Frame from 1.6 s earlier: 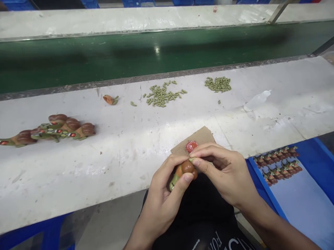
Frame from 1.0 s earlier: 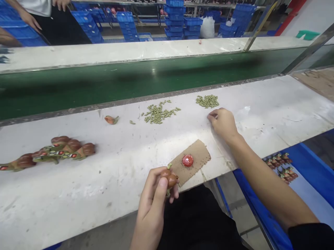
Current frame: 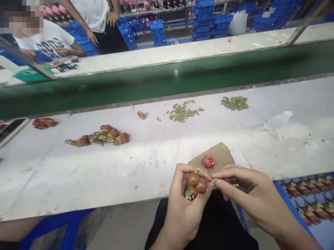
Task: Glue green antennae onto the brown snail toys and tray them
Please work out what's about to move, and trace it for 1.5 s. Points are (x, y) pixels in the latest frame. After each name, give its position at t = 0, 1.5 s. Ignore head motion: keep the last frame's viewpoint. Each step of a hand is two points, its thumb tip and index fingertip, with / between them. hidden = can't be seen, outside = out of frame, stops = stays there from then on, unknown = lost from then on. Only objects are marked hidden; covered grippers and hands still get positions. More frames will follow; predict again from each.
brown snail toy: (195, 185) (200, 178)
small green antenna: (214, 181) (211, 169)
left hand: (213, 179)/(200, 179) (210, 178)/(211, 177)
right hand: (212, 180)/(208, 181) (211, 169)/(209, 168)

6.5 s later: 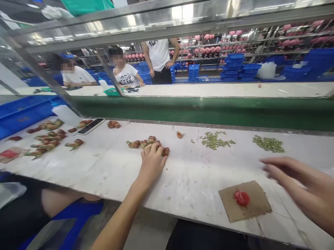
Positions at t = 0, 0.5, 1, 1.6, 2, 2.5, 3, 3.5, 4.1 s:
brown snail toy: (164, 151) (169, 193) (198, 203) (226, 222) (241, 231) (235, 217) (237, 214) (245, 216) (246, 218)
small green antenna: hidden hidden hidden (247, 218) (254, 220) (257, 193) (255, 195) (255, 205) (253, 208)
left hand: (165, 157)/(167, 154) (174, 188)/(172, 183) (205, 194)/(205, 198) (245, 219)/(245, 232) (251, 218)/(251, 231) (241, 211)/(238, 213) (243, 211)/(240, 212) (254, 218)/(250, 211) (253, 220)/(250, 212)
right hand: (251, 161)/(246, 157) (209, 146)/(209, 146) (212, 145)/(210, 149) (243, 222)/(246, 225) (253, 219)/(251, 219) (260, 194)/(254, 195) (260, 196)/(252, 195) (255, 205)/(253, 203) (253, 210)/(249, 207)

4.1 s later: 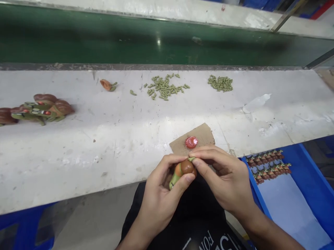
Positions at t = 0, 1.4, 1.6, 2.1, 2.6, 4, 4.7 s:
brown snail toy: (185, 170) (172, 153) (174, 157) (167, 157) (177, 156) (183, 164) (191, 177)
small green antenna: (192, 159) (174, 138) (177, 142) (167, 143) (174, 145) (182, 151) (195, 164)
small green antenna: hidden (193, 154) (193, 157) (189, 155) (205, 138) (195, 155) (203, 169)
left hand: (192, 169)/(189, 163) (189, 150)/(177, 147) (190, 153)/(181, 151) (192, 153)/(179, 155) (185, 154)/(186, 159) (194, 166)/(193, 166) (199, 183)/(201, 174)
right hand: (192, 160)/(187, 161) (200, 150)/(195, 155) (200, 156)/(194, 160) (191, 156)/(190, 154) (206, 140)/(201, 142) (195, 154)/(194, 154) (206, 170)/(201, 165)

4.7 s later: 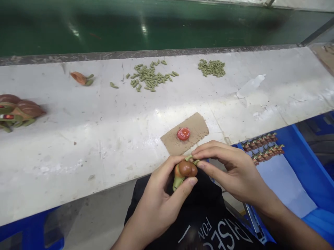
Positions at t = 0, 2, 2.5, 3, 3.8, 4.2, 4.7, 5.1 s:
brown snail toy: (29, 110) (29, 110) (39, 119) (126, 139) (171, 164) (170, 169) (172, 164) (174, 157)
small green antenna: hidden hidden hidden hidden (195, 153) (193, 159) (186, 131) (192, 137)
left hand: (193, 176)/(195, 167) (38, 123)/(6, 110) (48, 123)/(46, 117) (133, 141)/(133, 136) (191, 155)/(195, 162) (186, 162)/(191, 164) (180, 160)/(182, 156) (181, 154)/(184, 148)
right hand: (200, 163)/(194, 158) (234, 121)/(229, 112) (171, 92)/(166, 93) (170, 82)/(166, 87) (188, 158)/(193, 146) (192, 157)/(190, 157) (188, 131)/(182, 136) (191, 135)/(190, 136)

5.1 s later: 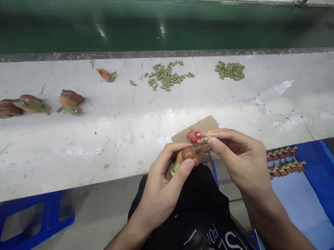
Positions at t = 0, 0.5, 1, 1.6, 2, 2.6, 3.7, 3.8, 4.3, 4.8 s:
brown snail toy: (187, 158) (195, 157) (192, 159) (178, 151) (169, 148) (178, 156) (176, 153) (179, 155) (183, 158) (186, 165)
small green antenna: (206, 140) (205, 145) (201, 147) (180, 137) (172, 131) (185, 140) (176, 138) (179, 139) (185, 142) (190, 152)
small green antenna: hidden hidden hidden hidden (203, 128) (200, 157) (206, 141) (204, 144) (198, 151) (197, 158)
left hand: (193, 156)/(196, 150) (202, 157)/(203, 149) (195, 157)/(200, 150) (173, 140)/(182, 146) (192, 149)/(181, 145) (202, 157)/(189, 153) (187, 153)/(188, 154) (192, 154)/(191, 157) (197, 158)/(195, 158) (199, 169)/(196, 162)
right hand: (204, 137)/(204, 138) (205, 145)/(205, 145) (200, 148)/(200, 142) (220, 79)/(217, 81) (196, 126)/(200, 128) (199, 157)/(198, 156) (207, 138)/(205, 139) (203, 142)/(202, 143) (198, 148)/(197, 147) (198, 157)/(196, 160)

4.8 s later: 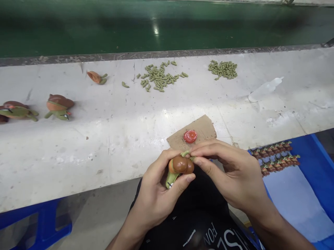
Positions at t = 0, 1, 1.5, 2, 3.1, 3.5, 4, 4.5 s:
brown snail toy: (181, 167) (290, 183) (267, 186) hidden hidden hidden hidden hidden
brown snail toy: (59, 106) (59, 106) (59, 106) (59, 106) (134, 149) (182, 163) (183, 166) (184, 169)
small green antenna: hidden hidden hidden hidden (201, 106) (205, 143) (201, 137) (193, 136)
right hand: (193, 158)/(190, 161) (277, 174)/(277, 176) (261, 177)/(263, 178) (303, 162)/(296, 152) (199, 106)/(194, 105) (203, 143)/(204, 140) (199, 136)/(199, 137) (195, 135)/(190, 140)

